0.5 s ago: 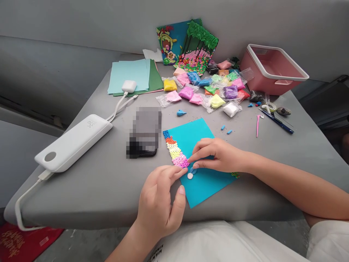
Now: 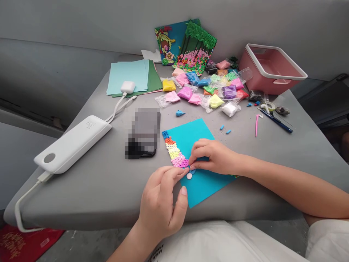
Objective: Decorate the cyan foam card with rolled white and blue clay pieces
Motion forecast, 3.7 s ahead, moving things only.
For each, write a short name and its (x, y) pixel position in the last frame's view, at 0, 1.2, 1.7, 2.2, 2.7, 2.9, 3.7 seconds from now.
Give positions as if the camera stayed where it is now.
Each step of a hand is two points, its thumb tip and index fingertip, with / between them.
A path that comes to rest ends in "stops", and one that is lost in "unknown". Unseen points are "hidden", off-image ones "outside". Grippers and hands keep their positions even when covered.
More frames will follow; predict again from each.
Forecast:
small blue clay piece: (193, 172) (194, 172) (193, 172) (203, 152) (213, 129) (229, 112) hidden
left hand: (179, 186)/(186, 173) (186, 182)/(194, 165) (182, 185)/(190, 182) (183, 187)/(188, 185) (185, 190)/(195, 189) (187, 161)/(193, 158) (162, 121)/(143, 122)
right hand: (190, 166)/(190, 167) (203, 159)/(203, 162) (197, 179)/(187, 170) (196, 171)/(193, 171) (214, 130)/(211, 132) (230, 115)/(224, 115) (222, 129)/(217, 133)

